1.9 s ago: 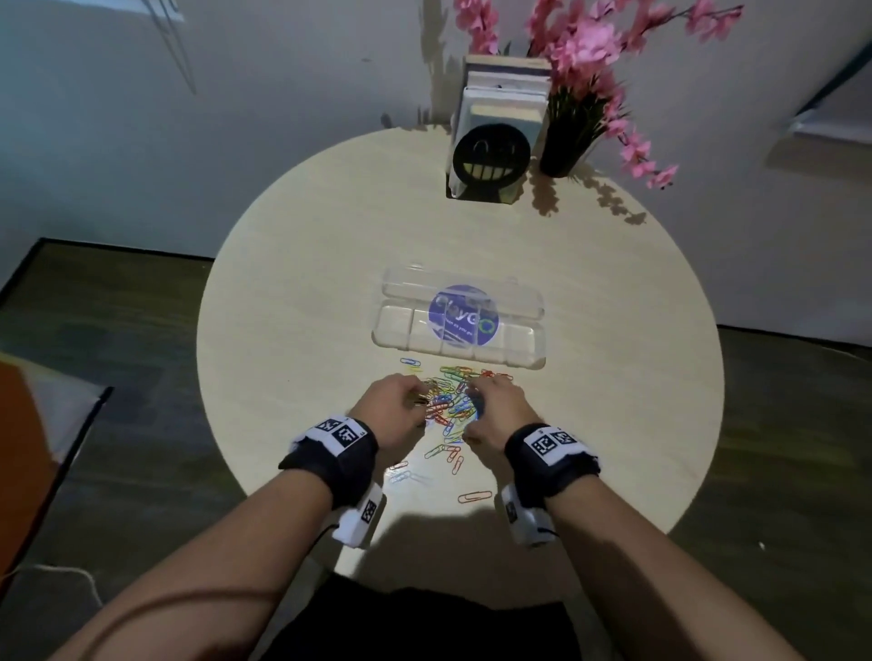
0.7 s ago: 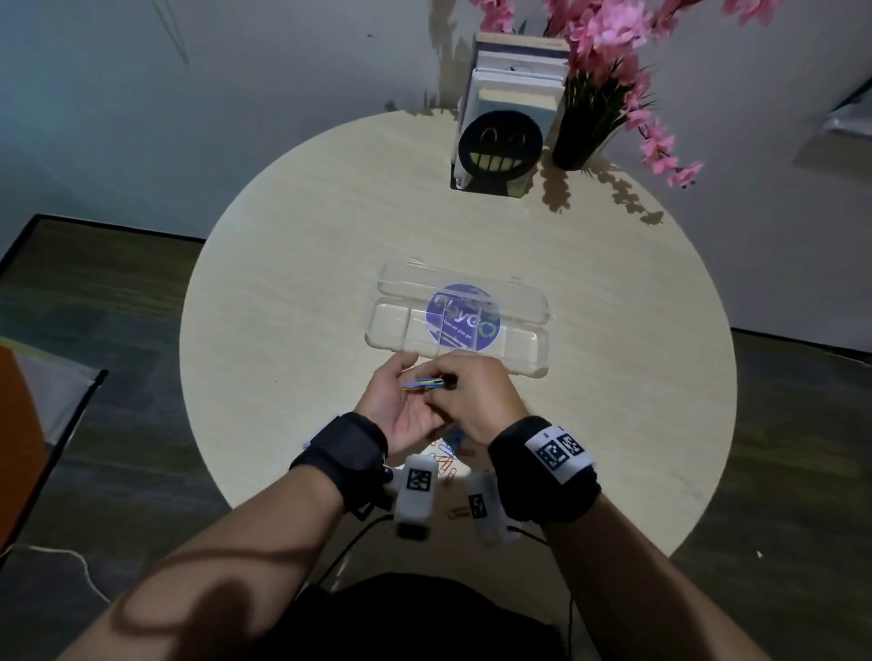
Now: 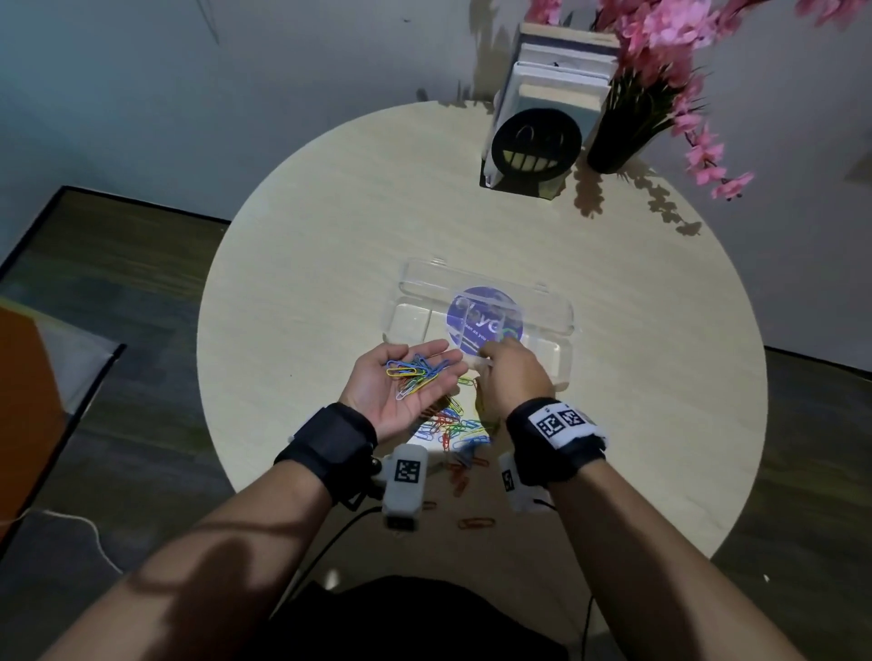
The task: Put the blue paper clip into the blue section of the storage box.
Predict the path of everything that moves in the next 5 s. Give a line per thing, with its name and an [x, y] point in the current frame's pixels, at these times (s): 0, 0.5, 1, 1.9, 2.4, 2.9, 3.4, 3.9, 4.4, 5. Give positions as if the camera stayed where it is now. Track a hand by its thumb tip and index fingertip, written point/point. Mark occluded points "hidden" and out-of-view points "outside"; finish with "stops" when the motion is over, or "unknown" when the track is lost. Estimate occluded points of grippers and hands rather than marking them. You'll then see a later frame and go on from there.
small bunch of colored paper clips: [414, 373] [431, 381] [430, 382] [398, 376] [418, 381] [425, 385] [436, 384] [408, 379] [420, 383] [422, 381]
blue paper clip: hidden hidden hidden hidden hidden hidden [454, 357] [489, 355] hidden hidden
yellow paper clip: hidden hidden hidden hidden hidden hidden hidden [409, 373] [423, 365] [428, 367]
left hand: [414, 350]/[451, 348] [431, 366]/[474, 356] [434, 368]/[465, 359] [403, 353]/[441, 347] [408, 323]/[464, 350] [417, 329]/[467, 355] [448, 348]/[471, 362] [401, 333]/[445, 358] [392, 317]/[464, 349] [401, 315]/[467, 352]
right hand: [492, 371]/[480, 367] [459, 378]/[449, 367] [448, 365]/[439, 354] [486, 343]/[487, 349] [421, 363]/[412, 360] [431, 360]/[433, 358] [455, 351]/[461, 355] [493, 337]/[490, 340] [423, 365]/[422, 361] [432, 353]/[433, 352]

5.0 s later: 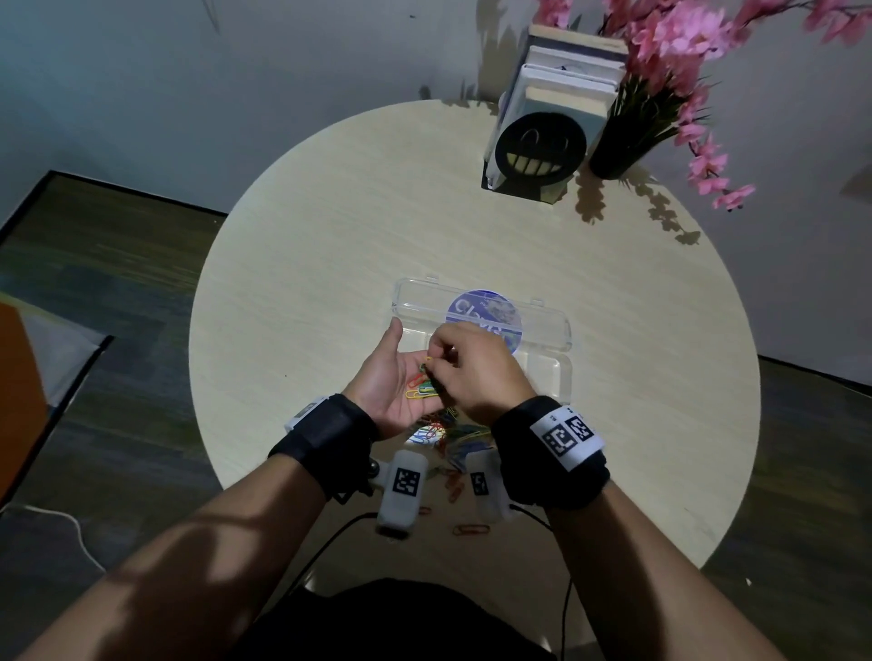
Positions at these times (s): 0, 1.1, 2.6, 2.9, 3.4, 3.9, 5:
small bunch of colored paper clips: [421, 387] [391, 373] [418, 382] [405, 379] [396, 383] [391, 384] [360, 382]
yellow paper clip: [428, 373] [463, 331] hidden hidden hidden hidden hidden
green paper clips: hidden [397, 371] [432, 378] [425, 371] [413, 373] [408, 373] hidden
left hand: [401, 319]/[467, 359] [365, 328]/[427, 355] [405, 372]/[454, 359] [393, 365]/[438, 355] [385, 370]/[429, 358] [386, 370]/[430, 359] [362, 362]/[399, 345]
right hand: [433, 359]/[433, 358] [453, 325]/[454, 334] [449, 378]/[447, 379] [439, 375]/[438, 373] [419, 377]/[417, 367] [419, 373]/[416, 365] [402, 368]/[410, 359]

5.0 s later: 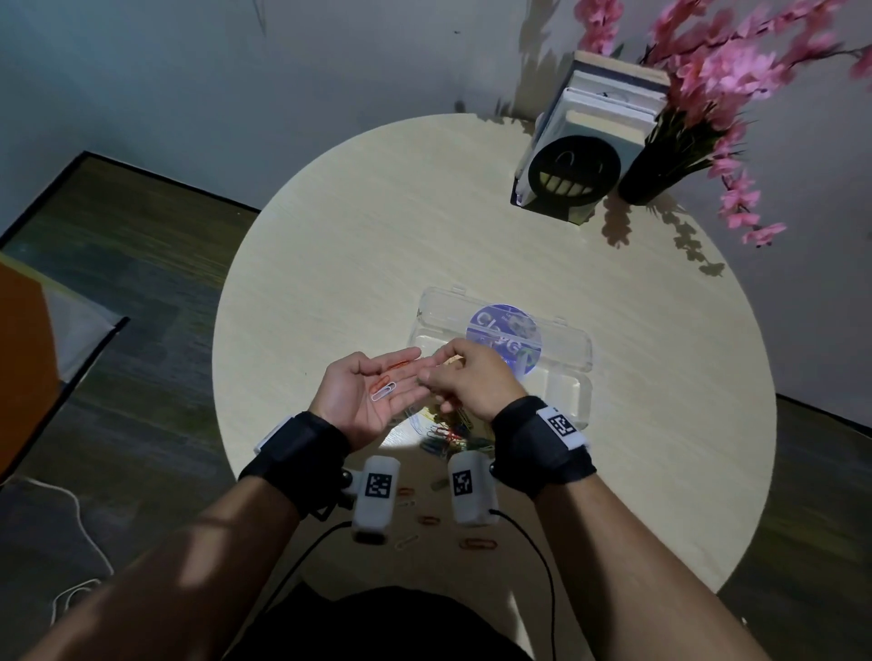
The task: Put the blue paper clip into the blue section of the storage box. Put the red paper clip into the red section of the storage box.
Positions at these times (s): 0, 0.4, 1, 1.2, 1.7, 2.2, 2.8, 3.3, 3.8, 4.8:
small bunch of colored paper clips: [383, 387] [387, 383] [393, 388] [401, 389] [428, 408] hidden hidden hidden hidden hidden
left hand: [387, 368]/[423, 354] [391, 358]/[425, 346] [374, 333]/[432, 356] [378, 327]/[435, 362] [405, 329]/[479, 361] [406, 334]/[458, 357] [465, 339]/[515, 361] [488, 349]/[538, 376] [449, 366]/[456, 366] [400, 404]/[419, 377]
right hand: [425, 377]/[433, 369] [438, 381]/[436, 362] [412, 366]/[402, 364] [422, 372]/[420, 375] [441, 395]/[440, 400] [547, 374]/[549, 383] [492, 429]/[495, 423] [523, 414]/[511, 411] [590, 390]/[579, 386] [437, 472]/[435, 404]

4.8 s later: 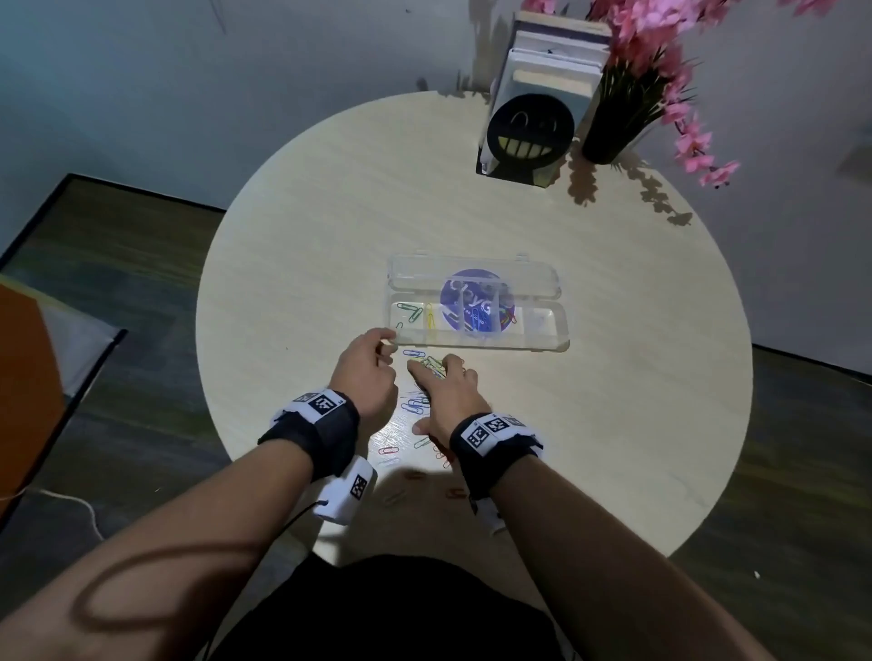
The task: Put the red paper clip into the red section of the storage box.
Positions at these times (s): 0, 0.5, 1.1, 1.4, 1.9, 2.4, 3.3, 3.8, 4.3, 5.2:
large bunch of colored paper clips: hidden [430, 396] [417, 335] [432, 338] [437, 342] [443, 345] [401, 328] [415, 322] stops
red paper clip: hidden hidden hidden hidden hidden [482, 299] [517, 294] [499, 312] hidden hidden
left hand: [377, 366]/[394, 339] [395, 355]/[403, 323] [427, 316]/[455, 319] [435, 311]/[465, 313] [445, 311]/[479, 314] [443, 315]/[484, 323] [395, 300]/[433, 300] [411, 294]/[451, 292] stops
right hand: [420, 429]/[413, 365] [447, 400]/[431, 391] [425, 353]/[408, 334] [464, 317]/[451, 306] [441, 314]/[448, 320] [493, 277]/[496, 288] [521, 298]/[522, 302] [503, 319]/[501, 321] [437, 326]/[441, 318] [445, 331]/[442, 324]

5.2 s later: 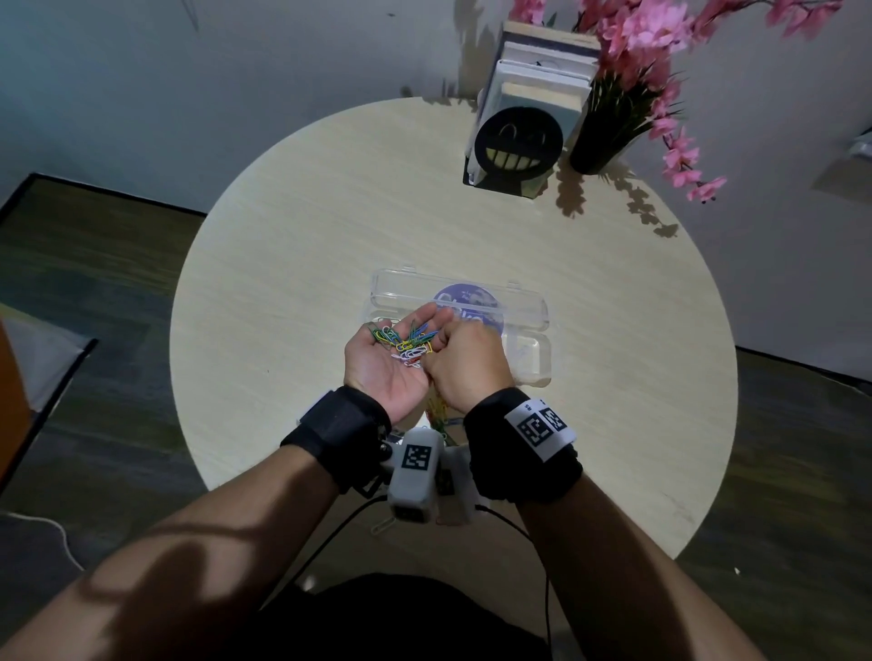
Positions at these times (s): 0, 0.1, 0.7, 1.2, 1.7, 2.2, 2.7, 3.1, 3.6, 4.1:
large bunch of colored paper clips: [406, 345] [407, 346] [363, 358] [360, 356] [376, 364] [374, 364] [372, 371] [371, 366] [396, 377] [404, 377]
left hand: [394, 322]/[436, 311] [395, 324]/[436, 314] [355, 339]/[394, 328] [351, 334]/[395, 323] [369, 337]/[414, 328] [376, 337]/[423, 330] [371, 344]/[417, 338] [372, 339]/[420, 334] [400, 336]/[418, 338] [405, 327]/[437, 321]
right hand: [435, 357]/[431, 350] [435, 360]/[430, 357] [435, 347]/[445, 347] [415, 309]/[411, 304] [416, 357]/[391, 347] [437, 350]/[430, 351] [407, 355]/[393, 356] [471, 334]/[467, 339] [380, 341]/[377, 326] [394, 348]/[397, 346]

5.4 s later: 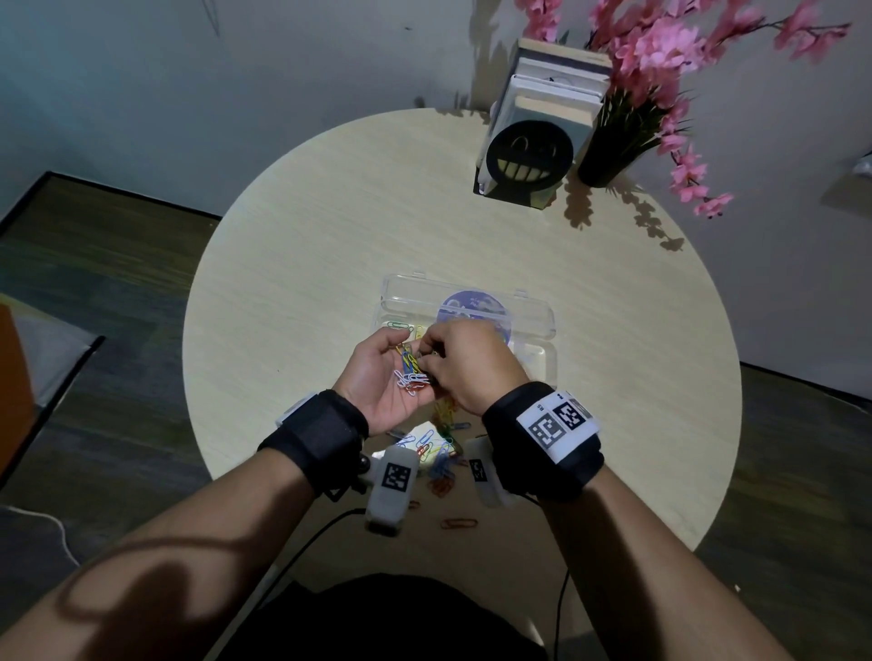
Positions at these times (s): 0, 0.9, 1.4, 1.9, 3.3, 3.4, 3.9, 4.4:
large bunch of colored paper clips: [410, 371] [415, 375] [408, 375] [347, 383] [348, 374] [348, 373] [362, 373] [363, 374]
left hand: [412, 335]/[442, 345] [418, 332]/[455, 344] [412, 338]/[449, 359] [344, 350]/[387, 356] [342, 339]/[386, 339] [341, 339]/[386, 339] [353, 339]/[397, 338] [356, 344]/[395, 347]
right hand: [422, 352]/[421, 350] [425, 349]/[414, 346] [443, 330]/[437, 331] [408, 324]/[396, 323] [395, 316]/[396, 313] [400, 316]/[401, 308] [381, 356]/[388, 355] [386, 360]/[388, 358]

